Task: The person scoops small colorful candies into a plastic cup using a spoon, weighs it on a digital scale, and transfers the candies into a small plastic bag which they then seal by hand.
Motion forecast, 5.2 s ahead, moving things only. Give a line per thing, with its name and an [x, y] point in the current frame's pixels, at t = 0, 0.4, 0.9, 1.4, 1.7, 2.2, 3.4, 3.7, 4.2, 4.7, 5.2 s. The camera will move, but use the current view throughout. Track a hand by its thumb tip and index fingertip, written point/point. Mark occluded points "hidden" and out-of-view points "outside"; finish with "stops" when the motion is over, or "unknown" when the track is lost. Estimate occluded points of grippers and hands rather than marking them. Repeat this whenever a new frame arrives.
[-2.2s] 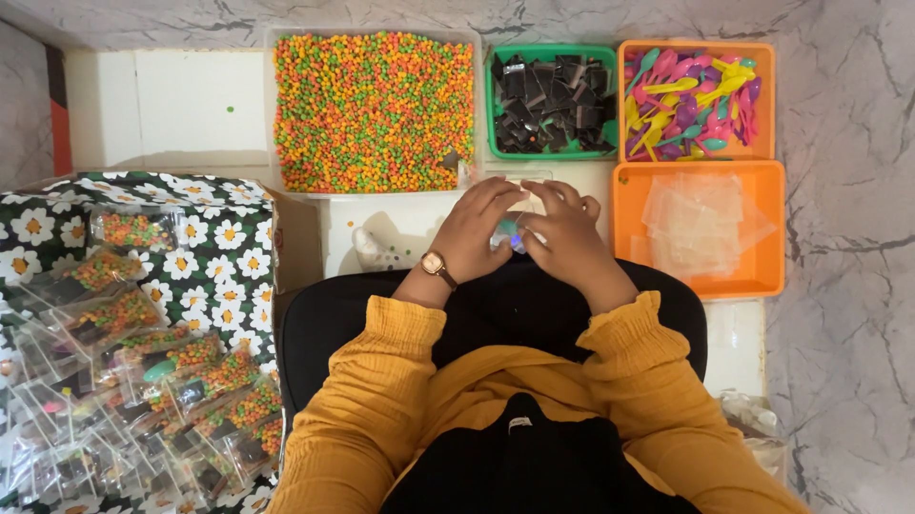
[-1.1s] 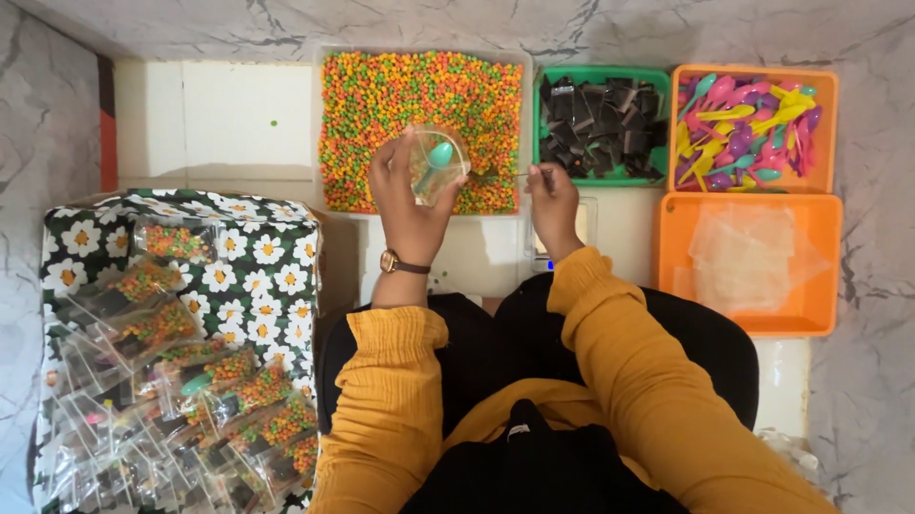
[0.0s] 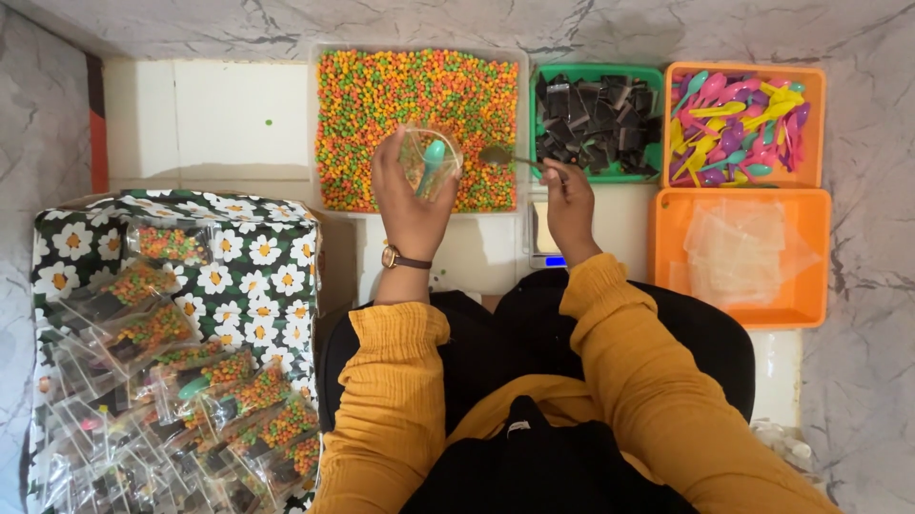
clear plastic zip bag with teal spoon inside: [427, 163] [443, 167] [467, 184] [472, 184] [445, 167] [451, 167] [453, 167] [455, 168] [465, 180] [459, 175] [457, 167]
metal spoon: [518, 160] [511, 191] [553, 162] [515, 175] [538, 162] [525, 191] [519, 179] [519, 204] [551, 158] [528, 151] [507, 200]
left hand: [455, 170]/[399, 124] [457, 183]/[425, 132] [478, 209]/[463, 159] [480, 208]/[462, 156] [459, 181]/[433, 148] [470, 182]/[436, 145] [468, 184]/[437, 146] [469, 187]/[438, 140] [475, 201]/[461, 155] [473, 187]/[447, 149] [479, 177]/[437, 133]
right hand: [550, 171]/[545, 162] [548, 193]/[540, 185] [603, 165]/[590, 158] [546, 176]/[536, 168] [572, 179]/[563, 166] [522, 246]/[515, 249] [539, 183]/[529, 177] [551, 196]/[532, 196] [607, 140]/[578, 149] [565, 165]/[552, 154] [541, 199]/[525, 195]

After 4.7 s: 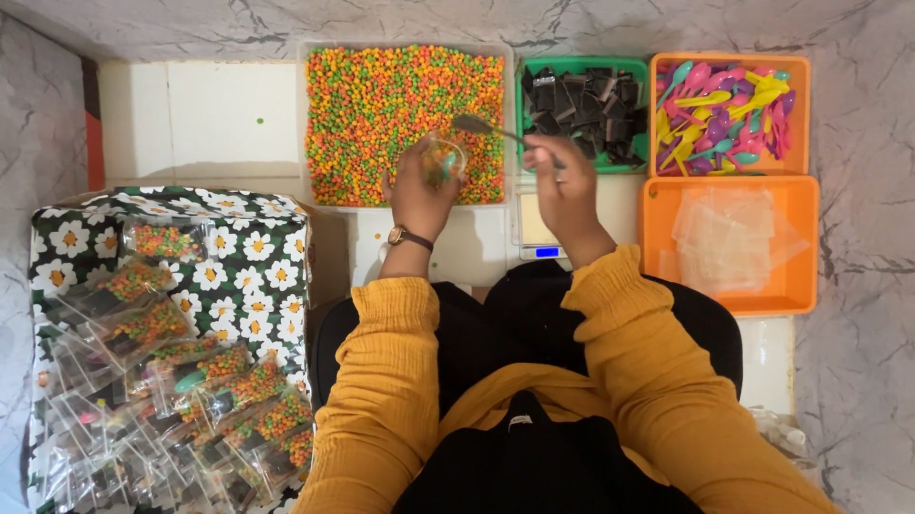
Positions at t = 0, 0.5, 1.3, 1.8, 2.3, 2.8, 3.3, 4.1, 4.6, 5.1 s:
clear plastic zip bag with teal spoon inside: [443, 164] [439, 155] [458, 170] [450, 165] [446, 159] [452, 162] [460, 174] [459, 169] [515, 206] [566, 222]
metal spoon: [500, 133] [491, 189] [532, 143] [511, 132] [490, 190] [512, 176] [513, 165] [512, 191] [503, 193] [493, 194]
left hand: [457, 176]/[431, 139] [462, 165]/[418, 122] [472, 192]/[447, 144] [464, 178]/[435, 141] [466, 171]/[427, 122] [469, 176]/[436, 126] [471, 192]/[449, 145] [479, 184]/[456, 133] [538, 236]/[524, 165] [554, 293]/[514, 182]
right hand: [542, 150]/[530, 139] [527, 188]/[511, 185] [594, 133]/[570, 137] [562, 156]/[546, 143] [524, 194]/[511, 188] [550, 179]/[537, 172] [564, 172]/[548, 164] [539, 190]/[529, 184] [521, 206]/[532, 196] [606, 216]/[614, 210]

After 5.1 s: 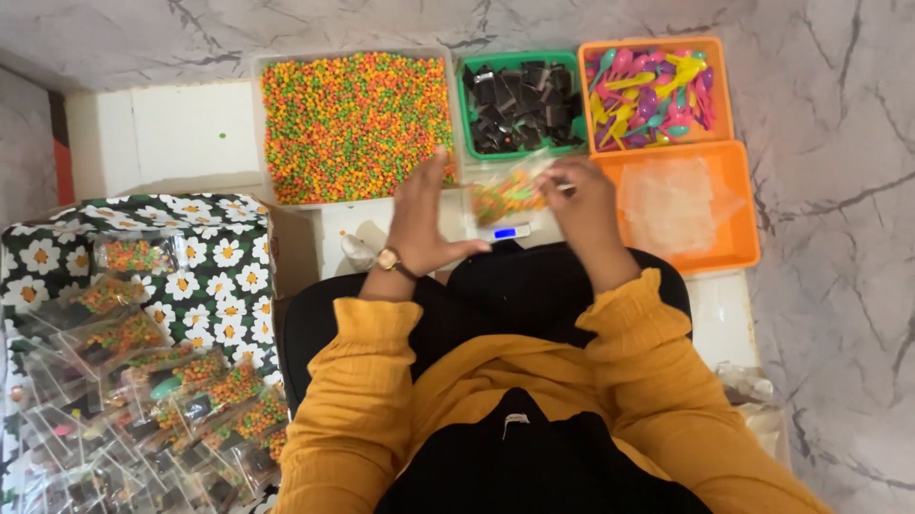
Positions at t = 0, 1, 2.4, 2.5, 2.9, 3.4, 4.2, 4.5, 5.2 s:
clear plastic zip bag with teal spoon inside: [506, 193] [510, 186] [455, 240] [449, 233] [441, 231] [445, 235] [457, 245] [494, 302] [492, 433]
small dark chocolate packet: hidden hidden hidden hidden hidden [505, 95] [511, 218] [517, 311] outside
left hand: [494, 250]/[443, 150] [349, 208]/[346, 179] [476, 261]/[454, 193] [471, 254]/[448, 193] [464, 237]/[436, 187] [465, 231]/[440, 191] [487, 267]/[462, 205] [530, 348]/[512, 272] [525, 479]/[569, 432]
right hand: [537, 180]/[544, 173] [584, 167]/[585, 164] [465, 249]/[472, 248] [461, 248]/[464, 229] [496, 141]/[499, 131] [497, 111]/[505, 109] [516, 238]/[520, 226] [531, 346]/[537, 333] [541, 513]/[539, 507]

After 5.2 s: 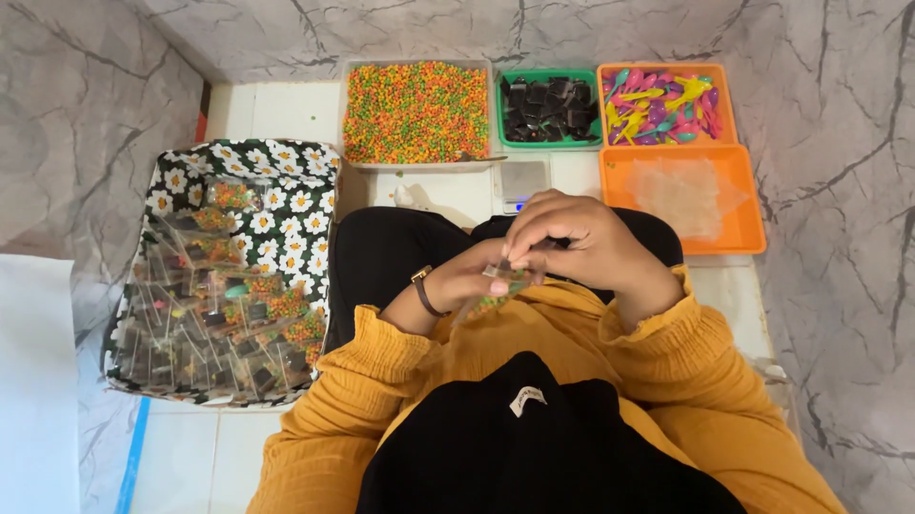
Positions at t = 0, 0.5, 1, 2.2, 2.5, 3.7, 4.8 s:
clear plastic zip bag with teal spoon inside: [495, 290] [484, 293] [490, 293] [506, 232] [523, 264] [532, 263] [529, 255]
small dark chocolate packet: [506, 271] [508, 271] [508, 263] [504, 224] [525, 236] [550, 240] [529, 246]
left hand: [512, 284]/[550, 259] [504, 275]/[539, 247] [508, 269]/[546, 230] [529, 246]/[510, 205] [520, 237]/[523, 219] [512, 229]/[529, 221] [523, 237]/[528, 226]
right hand: [514, 256]/[514, 252] [522, 258]/[504, 262] [523, 283]/[504, 263] [535, 235]/[533, 229] [540, 234]/[537, 224] [538, 250]/[533, 227] [539, 237]/[535, 233]

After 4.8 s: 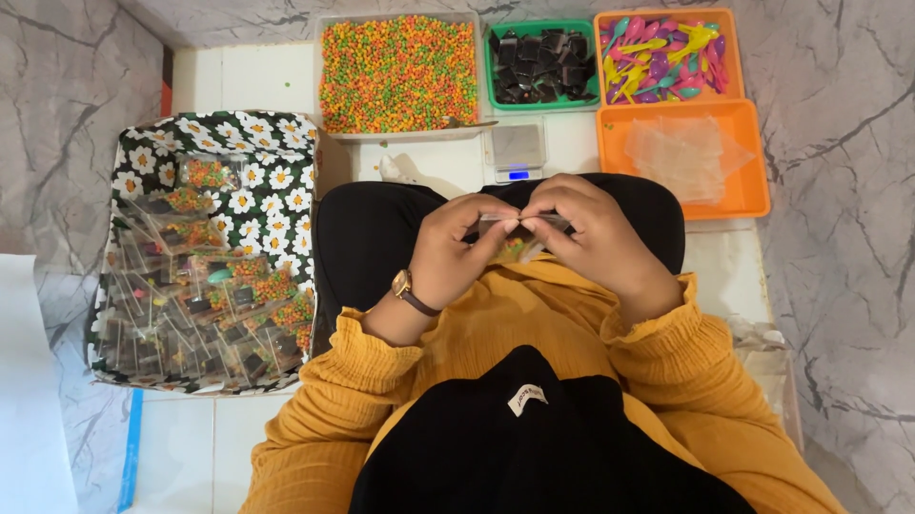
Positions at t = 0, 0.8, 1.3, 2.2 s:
clear plastic zip bag with teal spoon inside: [518, 238] [508, 250] [508, 235] [373, 186]
small dark chocolate packet: [518, 228] [510, 235] [507, 226] [356, 184]
left hand: [511, 220]/[516, 208] [493, 223]/[493, 219] [486, 218]/[490, 216] [372, 193]/[369, 183]
right hand: [529, 218]/[524, 214] [537, 230]/[548, 225] [540, 225]/[550, 225] [506, 194]/[499, 124]

